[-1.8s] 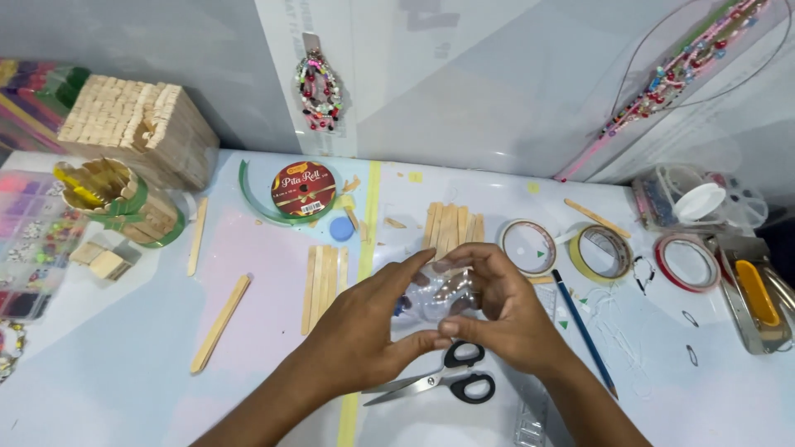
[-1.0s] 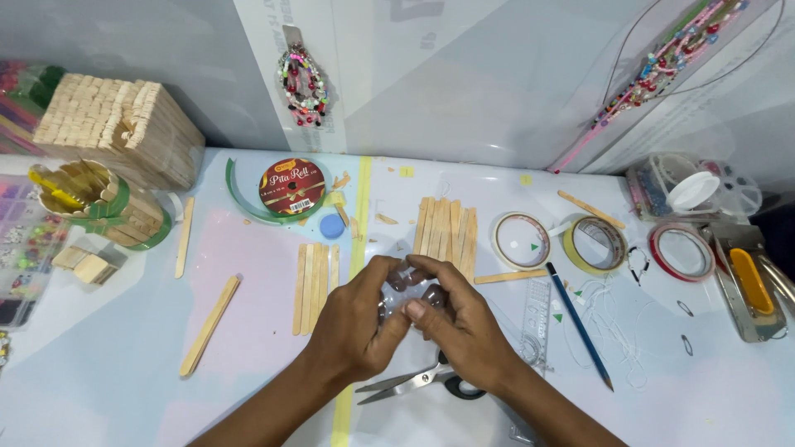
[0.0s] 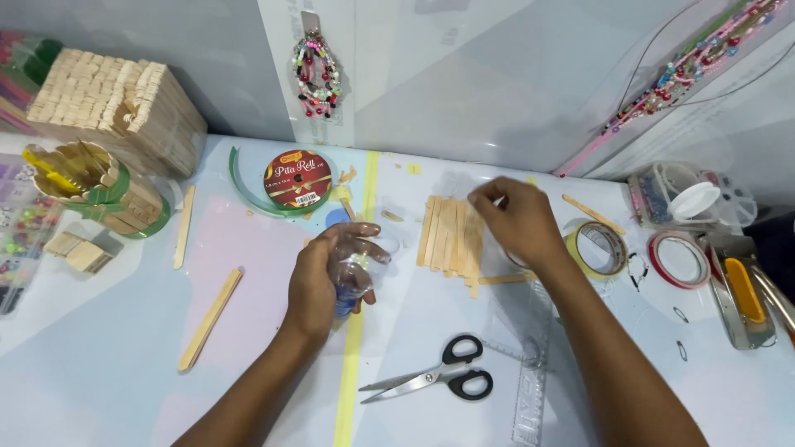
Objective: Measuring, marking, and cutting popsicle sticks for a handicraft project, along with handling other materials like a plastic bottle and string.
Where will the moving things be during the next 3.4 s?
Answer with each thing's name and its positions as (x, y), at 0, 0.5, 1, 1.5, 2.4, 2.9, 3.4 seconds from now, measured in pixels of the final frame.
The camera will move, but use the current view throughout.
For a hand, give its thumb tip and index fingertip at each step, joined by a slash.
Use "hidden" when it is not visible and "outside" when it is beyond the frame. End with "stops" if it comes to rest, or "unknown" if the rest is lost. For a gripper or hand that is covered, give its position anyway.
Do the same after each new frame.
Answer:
loose pile of popsicle sticks: (453, 238) (453, 238) (453, 238) (453, 238) (458, 245) (461, 259) (457, 259)
left hand: (335, 238)/(374, 232) (318, 219)/(358, 229) (316, 217)/(363, 223) (353, 233)/(369, 221) (343, 225)/(362, 221) (341, 221)/(364, 222) (334, 224)/(375, 236)
right hand: (474, 196)/(474, 194) (458, 185)/(464, 187) (434, 279)/(426, 281) (368, 253)/(372, 259) (445, 260)/(452, 204) (456, 262)/(456, 231) (454, 238)/(444, 238)

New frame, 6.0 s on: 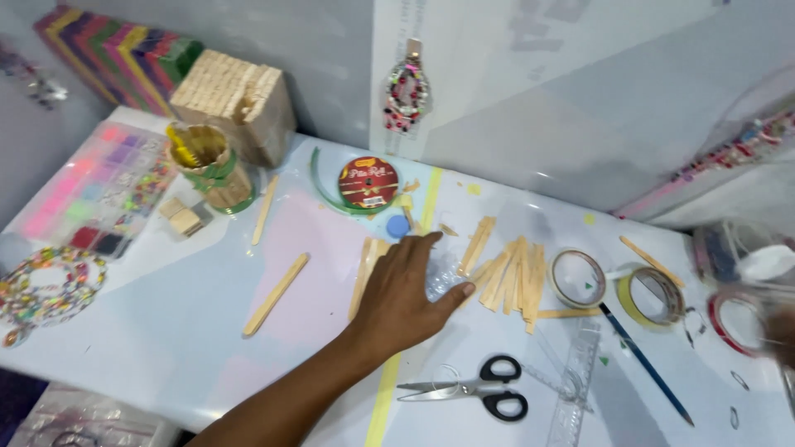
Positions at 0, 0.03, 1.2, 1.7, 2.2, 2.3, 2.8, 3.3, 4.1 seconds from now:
clear cut plastic bottle top with blue neck: (440, 271) (442, 269) (457, 295) stops
long white string: hidden hidden (560, 235) (558, 230) (542, 281) (537, 291) (449, 256) (511, 258) (535, 271)
left hand: (465, 285)/(442, 234) (467, 281)/(445, 229) (439, 214)/(452, 229) (381, 182)/(397, 204) (310, 151)/(337, 150) (302, 151)/(335, 149) (455, 253)/(485, 279) (463, 260)/(482, 293) (498, 279)/(512, 266)
right hand: (720, 304)/(729, 327) (720, 304)/(729, 327) (681, 259)/(667, 248) (758, 269)/(741, 253) outside (778, 307)/(768, 313) (619, 310)/(617, 275) (562, 264)/(541, 271) (575, 271)/(553, 274)

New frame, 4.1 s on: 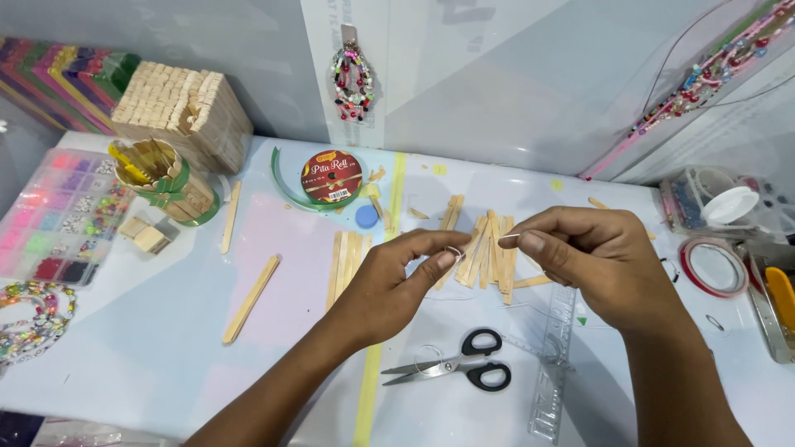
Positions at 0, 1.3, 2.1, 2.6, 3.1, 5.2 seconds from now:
long white string: (487, 243) (445, 247) (454, 258) (453, 270) hidden (506, 344)
left hand: (451, 256)/(469, 242) (271, 204)/(301, 191) (62, 193)/(91, 179) (27, 220)/(38, 194) (381, 349)/(407, 345) (436, 372)/(443, 373)
right hand: (525, 238)/(507, 244) (606, 278)/(586, 282) unknown

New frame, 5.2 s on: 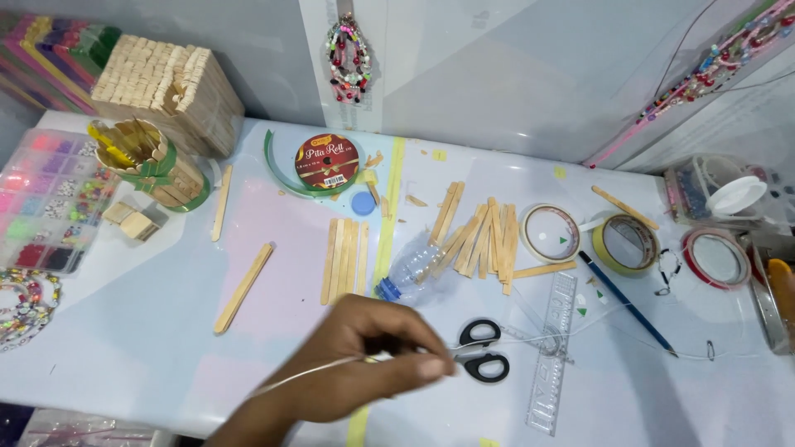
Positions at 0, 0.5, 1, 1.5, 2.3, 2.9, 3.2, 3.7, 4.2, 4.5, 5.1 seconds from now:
clear cut plastic bottle top with blue neck: (412, 267) (412, 267) (412, 267) (411, 267) (335, 246) (269, 233) (265, 231) (261, 230) (254, 233) (248, 232) (238, 234)
black-handled scissors: (457, 354) (457, 354) (457, 354) (457, 354) (457, 354) (457, 354) (457, 354) (457, 354) (457, 354) (457, 354) (437, 358)
long white string: (522, 340) (515, 389) (561, 361) (663, 326) stops
clear plastic ruler: (551, 351) (551, 351) (551, 351) (551, 351) (541, 352) (545, 351) (571, 342) stops
left hand: (445, 367)/(451, 367) (513, 391)/(516, 390) (463, 346)/(466, 348) (410, 301)/(394, 242) (337, 272)/(310, 215) (276, 257)/(235, 222) (278, 256)/(229, 213) (279, 258)/(223, 205) (274, 260)/(219, 206) (271, 258)/(216, 207) (260, 257)/(207, 208)
right hand: (720, 339)/(711, 279) (511, 372)/(494, 385) (666, 353)/(649, 360) (745, 301)/(759, 285) (530, 339)/(530, 308) (523, 357)/(535, 312) (553, 352)/(552, 312) (539, 330)/(544, 296) (556, 327)/(567, 298) (536, 344)/(540, 313) (449, 363)/(448, 355)

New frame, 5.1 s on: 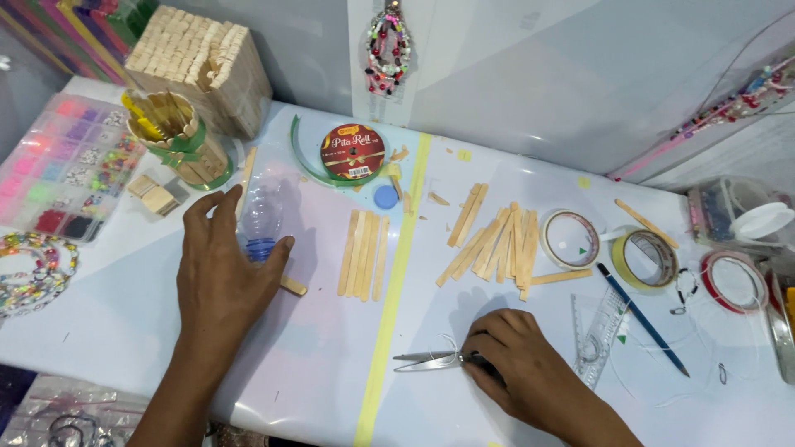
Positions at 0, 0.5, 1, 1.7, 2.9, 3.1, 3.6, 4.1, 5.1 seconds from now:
clear cut plastic bottle top with blue neck: (266, 217) (267, 218) (267, 215) (279, 215) (275, 213) (284, 213) (279, 210) (294, 212) (390, 215)
black-handled scissors: (462, 359) (510, 322) (530, 311) (570, 262) (557, 184) (556, 184) (565, 185) stops
left hand: (285, 243)/(235, 189) (286, 245)/(236, 192) (285, 248)/(234, 191) (293, 247)/(251, 189) (288, 242)/(249, 183) (292, 244)/(258, 186) (294, 238)/(254, 182) (293, 240)/(264, 176) (394, 243)/(371, 180)
right hand: (465, 364)/(465, 357) (506, 334)/(505, 312) (529, 319)/(523, 312) (576, 270)/(558, 277) (576, 185)/(558, 174) (569, 185)/(562, 175) (540, 212)/(528, 198) (538, 235)/(527, 221) (482, 220)/(468, 215)

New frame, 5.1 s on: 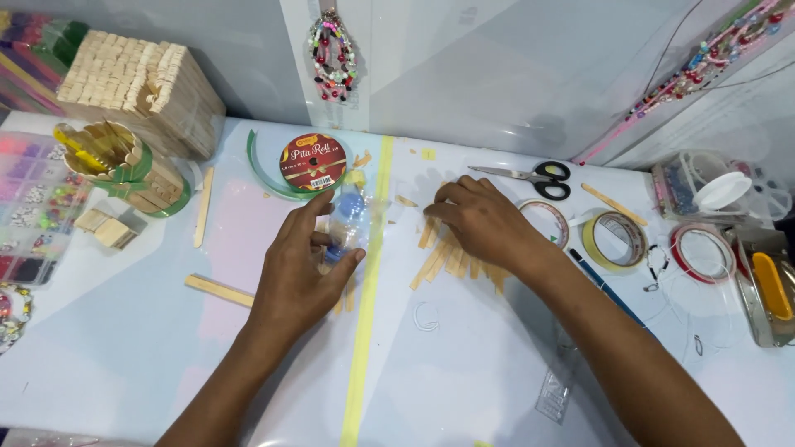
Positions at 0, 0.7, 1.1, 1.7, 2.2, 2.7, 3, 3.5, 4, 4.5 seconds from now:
clear cut plastic bottle top with blue neck: (349, 227) (349, 225) (378, 232) (382, 234) (390, 237) (417, 257) (417, 260) (410, 253) (403, 255) (375, 264)
wooden popsicle stick: (431, 223) (443, 211) (444, 286) (433, 327) (441, 322) (457, 294) (447, 276) (433, 257) (428, 257) (403, 258)
wooden popsicle stick: (437, 225) (443, 262) (447, 289) (433, 331) (435, 330) stops
left hand: (356, 255)/(326, 193) (356, 258)/(321, 192) (382, 265)/(356, 204) (369, 261)/(357, 206) (378, 263)/(369, 212) (396, 291)/(395, 234) (401, 297)/(402, 240) (399, 300)/(394, 233) (403, 302)/(391, 228) (397, 282)/(389, 233)
right hand: (449, 220)/(435, 216) (447, 213)/(439, 209) (449, 295)/(441, 280) (439, 337)/(437, 328) (459, 318)/(440, 318) (478, 299)/(475, 286) (451, 279)/(451, 271) (437, 259)/(439, 207) (426, 248)/(426, 259) (412, 265)/(409, 247)

